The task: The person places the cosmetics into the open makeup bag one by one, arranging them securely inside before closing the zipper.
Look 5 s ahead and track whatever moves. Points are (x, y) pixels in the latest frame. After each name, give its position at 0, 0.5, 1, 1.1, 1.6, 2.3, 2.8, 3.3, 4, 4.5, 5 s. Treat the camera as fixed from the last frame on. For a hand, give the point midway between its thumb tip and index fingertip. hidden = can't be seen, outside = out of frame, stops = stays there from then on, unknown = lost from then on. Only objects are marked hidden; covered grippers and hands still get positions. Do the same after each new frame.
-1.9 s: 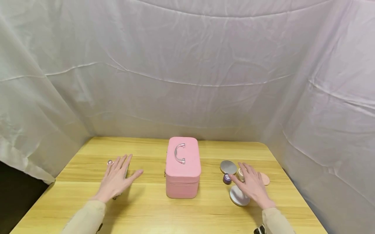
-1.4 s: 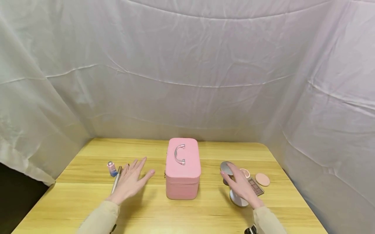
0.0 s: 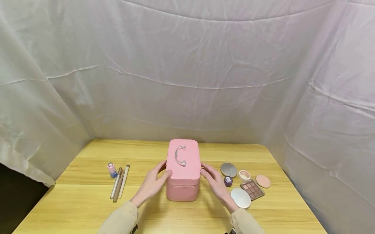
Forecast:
left hand: (170, 165) (170, 165) (167, 162) (168, 161) (181, 161) (173, 157) (160, 154) (150, 158) (143, 164) (141, 166) (140, 167)
right hand: (201, 166) (200, 166) (198, 161) (197, 160) (192, 158) (196, 173) (199, 175) (204, 177) stops

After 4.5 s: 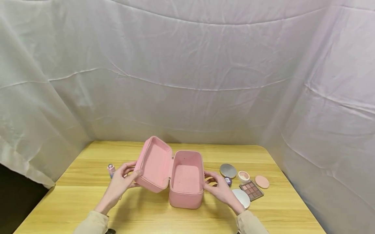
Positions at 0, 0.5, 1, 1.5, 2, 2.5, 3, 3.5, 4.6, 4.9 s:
square eyeshadow palette: (251, 190) (251, 190) (251, 190) (251, 190) (251, 190) (251, 190) (250, 190) (249, 189) (239, 168) (230, 161)
right hand: (204, 178) (204, 178) (216, 175) (242, 178) (253, 188) (253, 192) (252, 193) (251, 191) (239, 168) (230, 161)

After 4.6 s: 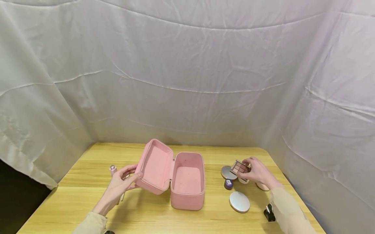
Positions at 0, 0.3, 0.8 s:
square eyeshadow palette: (240, 170) (231, 163) (216, 155)
right hand: (241, 170) (231, 162) (216, 155)

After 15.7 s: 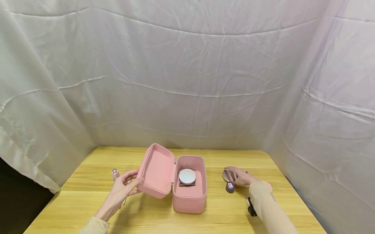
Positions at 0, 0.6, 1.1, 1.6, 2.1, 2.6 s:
round gray mirrored compact: (229, 175) (229, 172) (229, 165) (224, 160) (218, 157) (210, 155)
right hand: (230, 177) (229, 171) (228, 167) (224, 162) (217, 158) (209, 157)

